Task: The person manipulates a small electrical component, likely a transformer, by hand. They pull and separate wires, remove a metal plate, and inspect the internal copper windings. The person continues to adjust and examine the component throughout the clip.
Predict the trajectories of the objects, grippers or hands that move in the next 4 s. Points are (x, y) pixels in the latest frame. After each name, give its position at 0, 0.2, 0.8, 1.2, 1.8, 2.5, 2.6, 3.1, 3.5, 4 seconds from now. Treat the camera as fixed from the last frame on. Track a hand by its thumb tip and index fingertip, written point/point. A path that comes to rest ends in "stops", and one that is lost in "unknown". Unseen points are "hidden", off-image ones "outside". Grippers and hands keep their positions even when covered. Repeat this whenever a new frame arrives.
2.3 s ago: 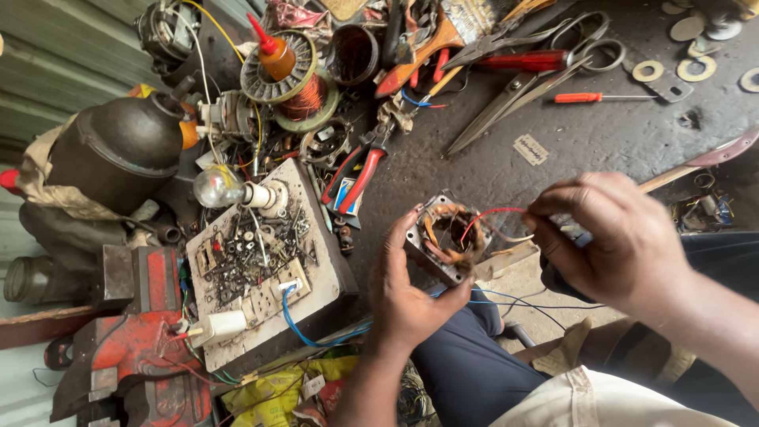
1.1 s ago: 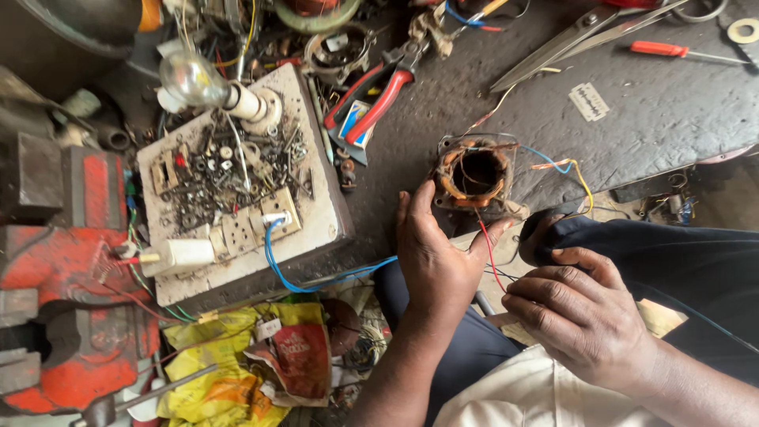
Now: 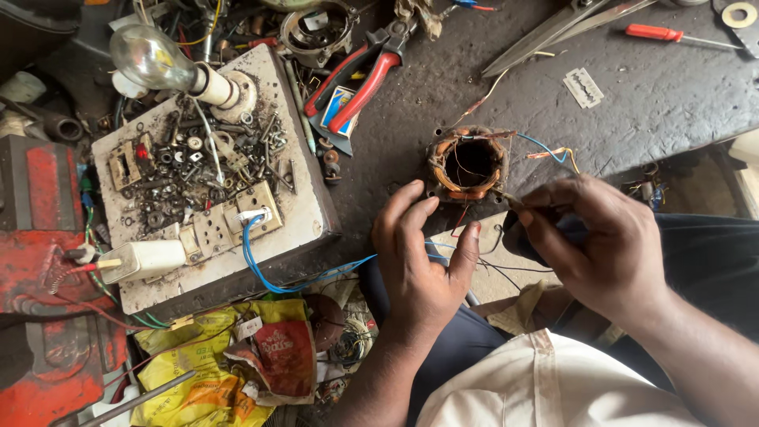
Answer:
flat razor blade: (582, 88) (582, 88) (580, 78) (608, 143) (527, 205) (491, 202) (491, 201) (505, 201) (509, 201) (498, 211)
left hand: (476, 225)/(432, 197) (494, 219)/(493, 196) (497, 212)/(491, 197) (491, 214)/(485, 201) (499, 228)/(497, 214) (496, 226)/(483, 214) (496, 225)/(486, 212) (509, 223)/(505, 206) (510, 228)/(506, 205) (493, 239)/(474, 213)
right hand: (529, 219)/(537, 204) (515, 239)/(531, 217) (583, 146)/(585, 82) (641, 182)/(615, 148) (561, 220)/(555, 196) (521, 195)/(514, 175) (521, 192)/(516, 174) (515, 198)/(502, 177) stops

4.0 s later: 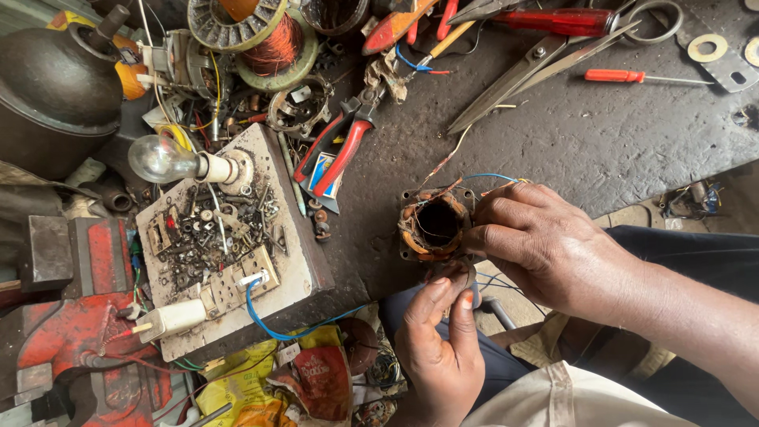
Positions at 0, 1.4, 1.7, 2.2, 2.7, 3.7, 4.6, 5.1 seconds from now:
flat razor blade: (470, 274) (472, 281) (471, 282) (474, 280) (483, 317) (592, 69) stops
left hand: (468, 301)/(442, 280) (466, 305)/(446, 286) (467, 303)/(445, 286) (468, 302)/(450, 286) (461, 314)/(443, 304) (443, 289)/(423, 269) (422, 279)/(408, 279) (411, 285)/(399, 280)
right hand: (490, 264)/(468, 241) (485, 266)/(470, 242) (488, 266)/(473, 242) (483, 267)/(471, 245) (507, 262)/(499, 243) (474, 285)/(474, 263) (479, 243)/(489, 236) (480, 280)/(486, 270)

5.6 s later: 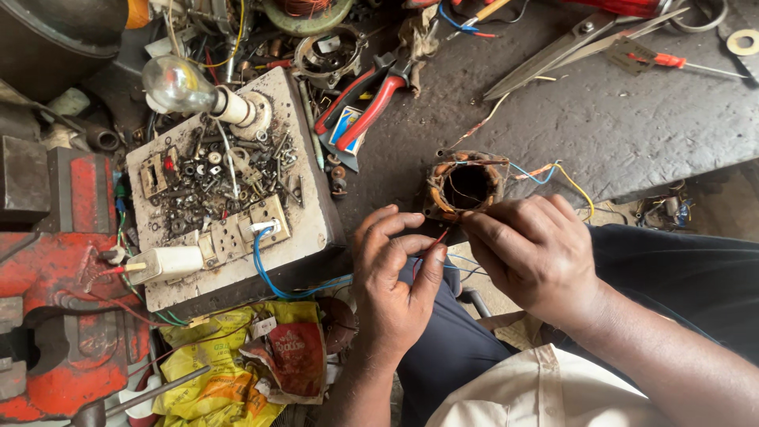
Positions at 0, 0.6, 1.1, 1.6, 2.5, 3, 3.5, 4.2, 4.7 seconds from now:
left hand: (442, 248)/(431, 246) (438, 254)/(428, 250) (408, 254)/(395, 243) (437, 251)/(388, 161) (388, 177)/(390, 121) (390, 175)/(401, 125) (397, 198)/(410, 145) (417, 224)/(409, 212) (440, 209)/(436, 188)
right hand: (471, 237)/(466, 214) (525, 235)/(529, 226) (640, 205)/(659, 201) (636, 193)/(661, 188) (493, 256)/(515, 134) (473, 233)/(486, 134) (488, 235)/(509, 128) (490, 227)/(509, 125) (500, 223)/(504, 115)

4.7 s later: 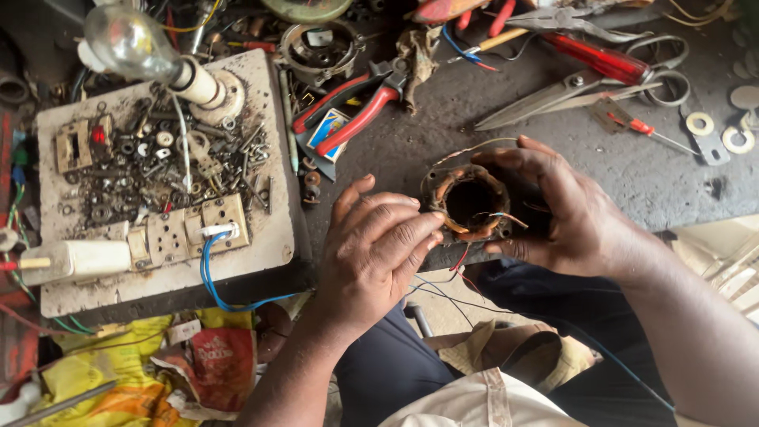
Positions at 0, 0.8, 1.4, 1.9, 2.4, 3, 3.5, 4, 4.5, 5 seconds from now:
copper-wound motor stator with coloured lead wires: (468, 203) (495, 185) (506, 188) stops
left hand: (441, 238)/(441, 216) (450, 238)/(456, 219) (459, 231)/(452, 214) (458, 230)/(446, 211) (455, 230)/(443, 210) (457, 236)/(442, 211) (456, 237)/(438, 209) (520, 291)/(485, 201) (568, 223)/(569, 216) (527, 139)/(529, 133)
right hand: (495, 254)/(516, 147) (517, 232)/(515, 131) (482, 281)/(500, 253) (490, 278)/(504, 267) (524, 272)/(542, 268) (530, 271)/(551, 267) (542, 262)/(563, 260) (521, 277)/(538, 275) (530, 274)/(546, 266) (527, 279)/(542, 259)

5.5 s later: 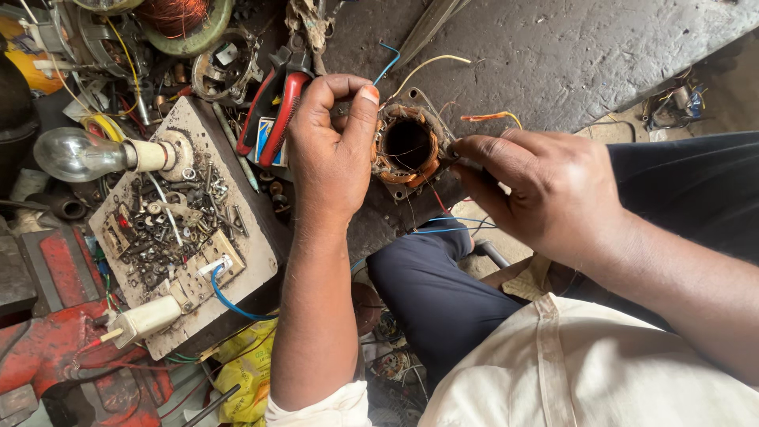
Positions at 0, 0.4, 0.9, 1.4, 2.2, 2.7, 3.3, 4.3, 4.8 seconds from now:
left hand: (370, 88)/(370, 90) (356, 98)/(357, 94) (361, 146)/(341, 112) (367, 145)/(345, 112) (360, 149)/(342, 114) (385, 167)/(344, 114) (403, 199)/(343, 106) (413, 188)/(336, 107) (391, 183)/(337, 103)
right hand: (456, 172)/(461, 152) (471, 143)/(476, 132) (450, 85)/(449, 59) (517, 106)/(517, 82) (448, 158)/(450, 129) (471, 128)/(474, 109) (485, 201)/(484, 173) (442, 185)/(449, 160) (451, 181)/(458, 164)

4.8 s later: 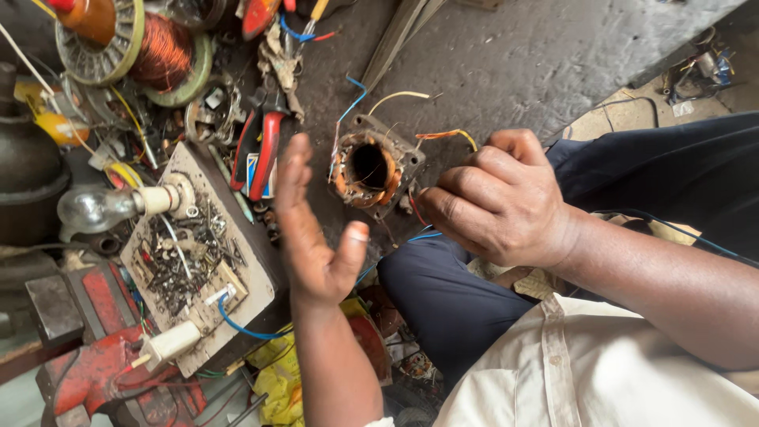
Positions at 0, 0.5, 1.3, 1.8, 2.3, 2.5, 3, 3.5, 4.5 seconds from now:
copper-wound motor stator with coloured lead wires: (369, 168) (402, 146) (402, 150) (390, 168) (369, 194) stops
left hand: (364, 216)/(299, 153) (419, 168)/(414, 157) (414, 148)/(404, 137) (397, 156)/(385, 135) (346, 240)/(303, 225) (335, 239)/(299, 223) (328, 245)/(297, 233) (317, 244)/(293, 234) (315, 256)/(289, 240)
right hand: (422, 207)/(423, 194) (434, 200)/(430, 183) (440, 195)/(436, 181) (435, 199)/(434, 184) (432, 201)/(436, 194) (437, 199)/(436, 194) (443, 199)/(441, 197) (446, 202)/(443, 201) (438, 209)/(431, 203)

